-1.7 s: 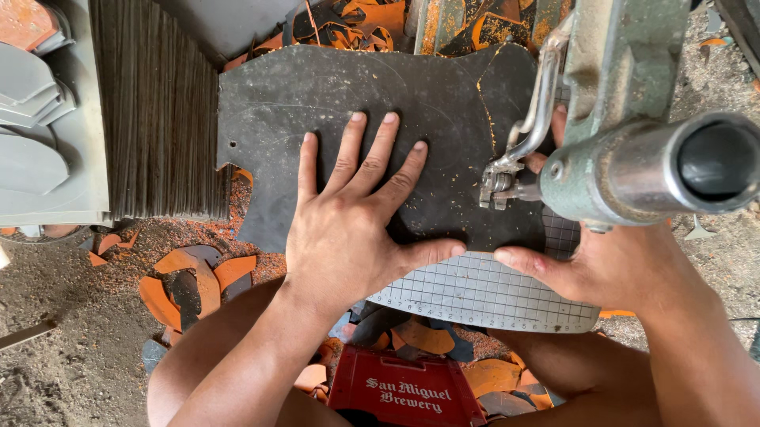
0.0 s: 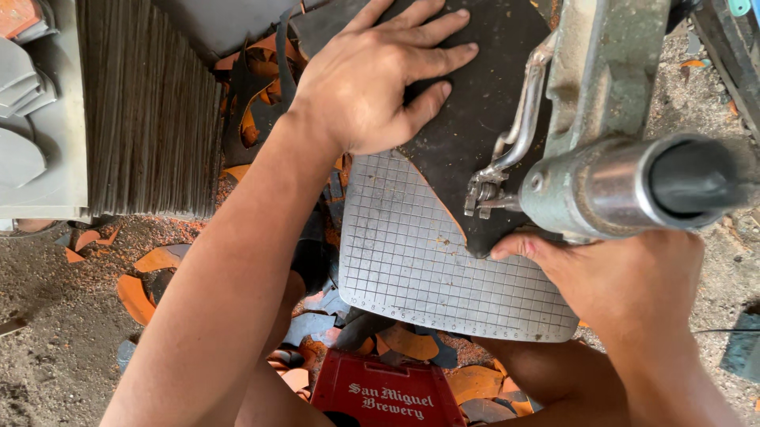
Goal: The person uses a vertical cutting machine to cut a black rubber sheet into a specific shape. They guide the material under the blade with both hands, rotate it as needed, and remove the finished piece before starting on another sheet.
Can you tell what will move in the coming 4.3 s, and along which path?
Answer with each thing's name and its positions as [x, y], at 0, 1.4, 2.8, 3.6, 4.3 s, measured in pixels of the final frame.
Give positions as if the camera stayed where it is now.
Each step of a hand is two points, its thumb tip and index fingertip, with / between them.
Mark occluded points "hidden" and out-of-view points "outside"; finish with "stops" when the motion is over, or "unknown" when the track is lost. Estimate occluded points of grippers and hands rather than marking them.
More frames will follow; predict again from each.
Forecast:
black rubber sheet: [457, 89] [502, 55] [582, 146] [661, 245] [650, 242]
left hand: [435, 92]/[468, 50] [472, 6]/outside [470, 271]/[455, 201] [451, 245]/[450, 194] [441, 226]/[457, 174]
right hand: [494, 246]/[568, 209] [516, 231]/[591, 206] [573, 204]/[615, 172] [492, 340]/[506, 270] [490, 312]/[504, 263]

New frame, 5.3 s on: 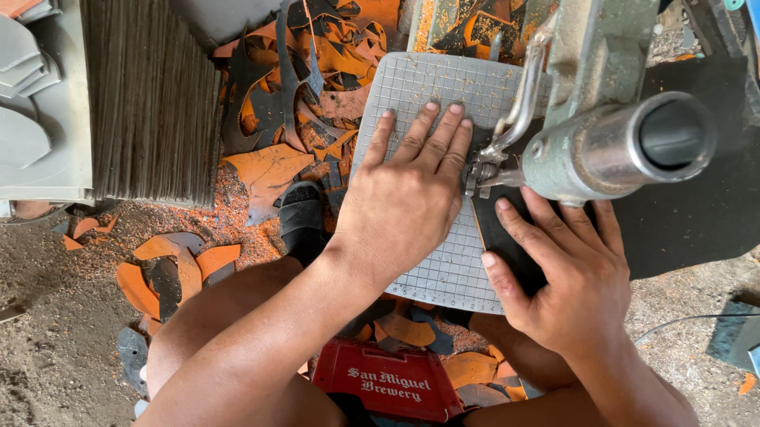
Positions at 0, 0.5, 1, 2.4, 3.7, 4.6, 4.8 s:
black rubber sheet: [635, 196] [634, 196] [630, 192] [700, 81] [401, 66] [327, 144] [330, 175]
left hand: [449, 183]/[460, 123] [451, 170]/[460, 115] [454, 152]/[464, 101] [450, 135]/[488, 78] [378, 291]/[389, 233] [210, 178]/[214, 186] [217, 204]/[227, 200]
right hand: [488, 253]/[503, 207] [486, 245]/[502, 197] [480, 232]/[500, 190] [534, 220]/[565, 185] [454, 305]/[455, 273] [447, 284]/[449, 244] [450, 302]/[451, 263]

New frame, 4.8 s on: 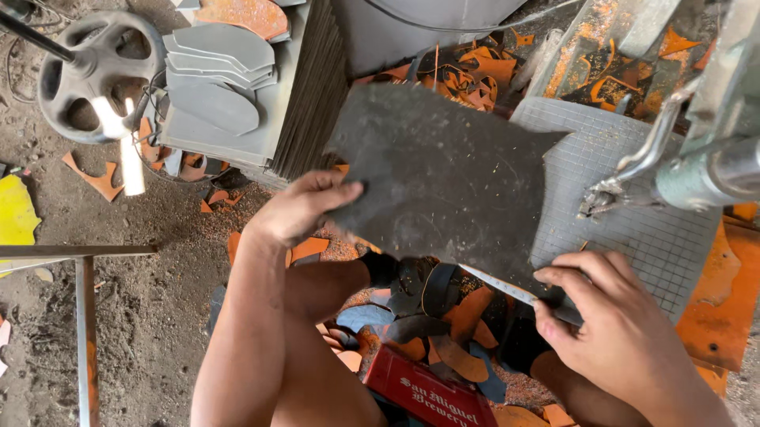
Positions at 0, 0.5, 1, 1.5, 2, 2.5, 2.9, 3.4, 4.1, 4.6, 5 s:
black rubber sheet: [442, 184] [344, 267] [484, 230] [506, 233] [504, 226] [513, 193] [525, 173] [525, 164] [518, 159] [521, 149] [522, 141]
left hand: [353, 188]/[352, 189] [368, 362]/[372, 361] [505, 400]/[484, 334] [595, 387]/[545, 293] [586, 375]/[567, 299] [529, 341]/[535, 263] [503, 307]/[524, 231] [507, 298]/[525, 224] [518, 294]/[527, 217] [523, 288]/[529, 211] [523, 278]/[530, 203]
right hand: [538, 308]/[544, 274] [533, 297]/[540, 269] [547, 359]/[559, 276] [601, 347]/[615, 284] [606, 340]/[614, 289] [564, 320]/[582, 276] [539, 299]/[575, 278] [540, 291]/[593, 268] [552, 281]/[603, 231] [554, 273]/[603, 266] [554, 265]/[608, 258]

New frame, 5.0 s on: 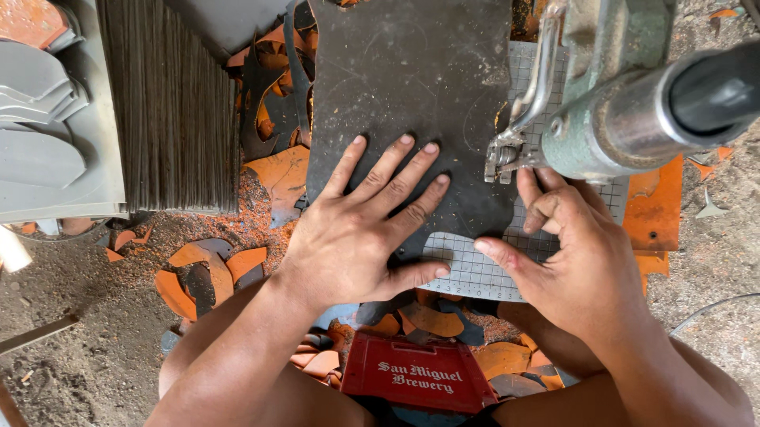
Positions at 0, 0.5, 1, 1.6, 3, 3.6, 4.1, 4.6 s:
black rubber sheet: [410, 109] [412, 91] [416, 82] [393, 87] [356, 150] [357, 157] [356, 157] [351, 184]
left hand: [449, 275]/[439, 181] [435, 254]/[431, 160] [436, 235]/[434, 144] [452, 246]/[428, 147] [478, 259]/[453, 194] [488, 249]/[465, 188] [489, 241]/[465, 180] [499, 272]/[444, 195]
right hand: [483, 244]/[536, 225] [474, 230]/[531, 216] [471, 219]/[528, 142] [479, 216]/[523, 136] [515, 203]/[523, 180] [512, 198]/[515, 171] [512, 197]/[517, 169] [520, 208]/[544, 160]

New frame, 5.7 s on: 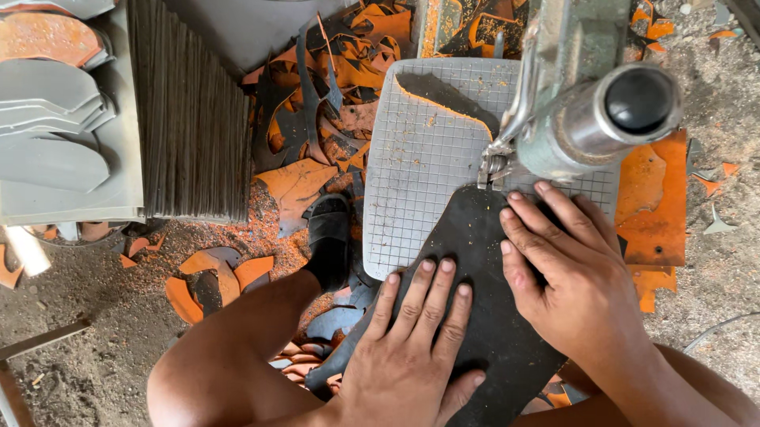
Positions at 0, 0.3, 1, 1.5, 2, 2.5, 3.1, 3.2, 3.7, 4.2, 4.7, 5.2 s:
black rubber sheet: [475, 308] [479, 307] [477, 298] [488, 285] [497, 267] [497, 257] [500, 244] [502, 243] [514, 228] [526, 230] [512, 219] [518, 200]
left hand: [481, 380]/[463, 287] [480, 380]/[462, 287] [487, 381]/[477, 317] [502, 366]/[493, 311] [508, 348]/[501, 302] [507, 330]/[501, 289] [512, 312]/[508, 279] [515, 311]/[510, 275] [538, 301]/[531, 256] [495, 393]/[477, 284] [511, 393]/[485, 297] [539, 362]/[510, 280]
right hand: [506, 246]/[508, 219] [506, 242]/[508, 214] [510, 234]/[508, 207] [521, 217]/[522, 194] [523, 198]/[525, 175] [522, 183]/[528, 173] [534, 175]/[539, 161] [533, 171]/[540, 159] [543, 147]/[571, 117] [525, 271]/[573, 205] [507, 271]/[539, 201] [521, 248]/[548, 177]

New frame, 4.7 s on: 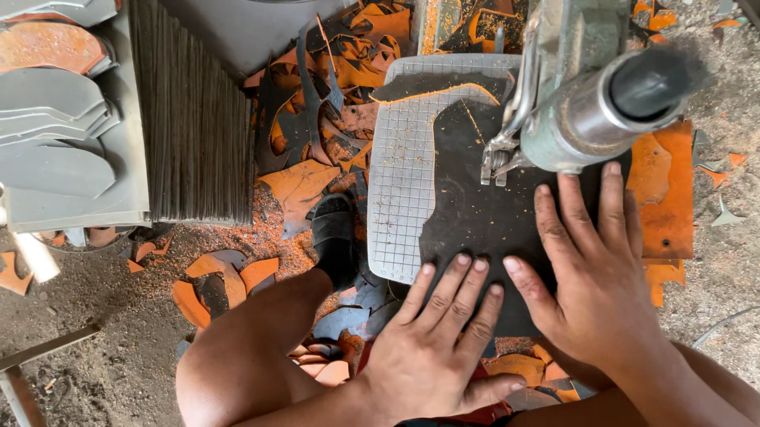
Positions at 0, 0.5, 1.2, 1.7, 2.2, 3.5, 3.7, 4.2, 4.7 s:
black rubber sheet: [517, 211] [522, 192] [522, 185] [518, 170] [514, 147] [494, 100] [488, 101] [500, 104] [471, 95]
left hand: [517, 388]/[490, 291] [545, 356]/[515, 273] [544, 341]/[519, 264] [548, 323]/[522, 249] [552, 311]/[522, 237] [608, 271]/[571, 206] [610, 265]/[572, 202] [436, 277]/[449, 204] [473, 280]/[459, 215]
right hand: [512, 263]/[543, 192] [526, 240]/[553, 167] [525, 237]/[553, 170] [526, 217]/[545, 154] [535, 200]/[552, 156] [558, 134]/[570, 111] [564, 129]/[597, 112] [481, 298]/[536, 248] [500, 262]/[531, 233]

